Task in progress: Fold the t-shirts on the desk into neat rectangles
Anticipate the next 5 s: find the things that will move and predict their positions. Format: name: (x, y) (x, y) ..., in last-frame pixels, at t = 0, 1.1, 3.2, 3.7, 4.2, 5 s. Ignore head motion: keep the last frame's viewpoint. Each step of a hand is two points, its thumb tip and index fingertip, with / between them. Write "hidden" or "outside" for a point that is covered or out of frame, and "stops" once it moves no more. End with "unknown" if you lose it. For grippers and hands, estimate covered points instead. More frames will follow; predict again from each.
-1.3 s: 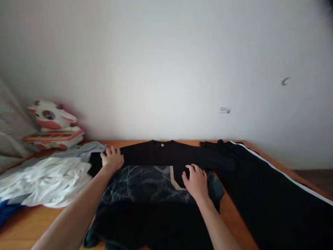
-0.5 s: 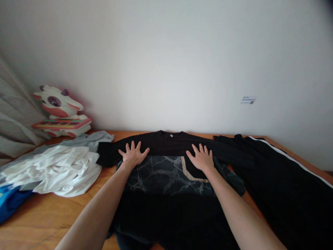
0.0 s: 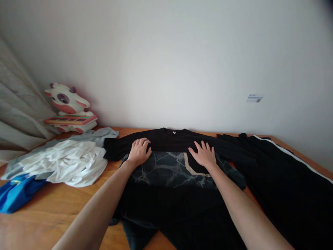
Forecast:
black t-shirt with marbled band and pocket: (174, 181) (174, 181) (180, 185) (175, 190) (170, 195) (170, 195)
left hand: (150, 147)/(151, 142) (159, 234)/(155, 237) (116, 219)/(133, 212) unknown
right hand: (190, 148)/(196, 142) outside/(194, 234) unknown

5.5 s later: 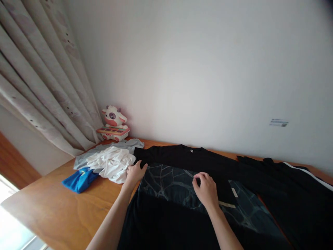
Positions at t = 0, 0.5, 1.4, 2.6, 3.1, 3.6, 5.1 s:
black t-shirt with marbled band and pocket: (185, 205) (185, 205) (185, 204) (195, 203) (195, 204) (195, 204) (192, 205)
right hand: (197, 179)/(195, 178) (197, 179)/(194, 179) (189, 163)/(191, 169) (186, 170)/(184, 167) (186, 169)/(188, 164) (186, 169)/(189, 164) (264, 181)/(278, 187)

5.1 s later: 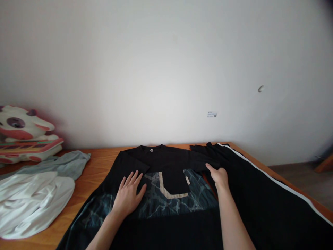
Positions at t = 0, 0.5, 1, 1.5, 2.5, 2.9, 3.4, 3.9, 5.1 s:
left hand: (144, 185)/(143, 174) (144, 185)/(143, 174) (144, 185)/(143, 174) (155, 174)/(157, 168) (180, 190)/(180, 186) (179, 192)/(181, 193) (161, 172)/(164, 167) (165, 174)/(168, 167) (156, 172)/(156, 173)
right hand: (207, 164)/(216, 165) (181, 166)/(179, 163) (193, 185)/(186, 177) (191, 184)/(187, 180) (191, 166)/(187, 163) (172, 157)/(174, 152) (169, 156)/(174, 152) (169, 155)/(175, 151) (163, 171)/(164, 164)

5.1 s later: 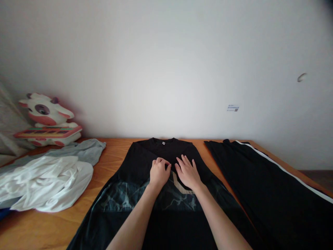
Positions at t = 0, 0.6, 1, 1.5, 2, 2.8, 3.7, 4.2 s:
left hand: (168, 165)/(169, 166) (175, 169)/(176, 161) (168, 163)/(170, 155) (165, 165)/(159, 157) (161, 161)/(160, 157) (156, 185)/(153, 171) (160, 198)/(164, 186) (161, 189)/(163, 177)
right hand: (176, 165)/(177, 158) (185, 162)/(185, 156) (179, 161)/(181, 154) (171, 167)/(174, 159) (170, 169)/(174, 159) (173, 170)/(174, 169) (169, 202)/(162, 193) (166, 188)/(165, 174)

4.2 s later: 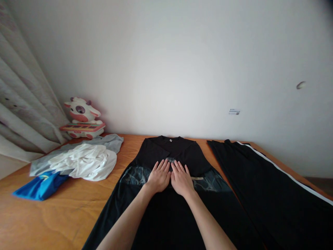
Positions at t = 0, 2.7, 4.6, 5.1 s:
black t-shirt with marbled band and pocket: (171, 193) (171, 195) (166, 219) (165, 217)
left hand: (169, 173)/(171, 165) (87, 194)/(95, 190) unknown
right hand: (173, 172)/(172, 163) (269, 221)/(258, 207) (240, 215)/(231, 213) (227, 215)/(225, 210)

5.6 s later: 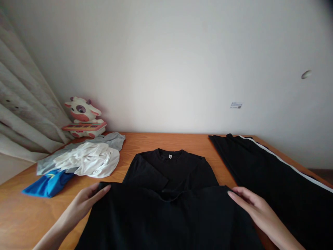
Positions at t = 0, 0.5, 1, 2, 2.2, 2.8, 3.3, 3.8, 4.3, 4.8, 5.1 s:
black t-shirt with marbled band and pocket: (169, 207) (169, 203) (170, 194) (171, 187) stops
right hand: (231, 193)/(229, 192) (231, 182)/(231, 181) (220, 163)/(214, 160) (173, 160)/(173, 155) (181, 164)/(186, 156) (182, 157)/(183, 152) (192, 157)/(197, 151) (200, 157)/(204, 151) (167, 163)/(167, 157) (191, 161)/(196, 154) (163, 178)/(163, 166)

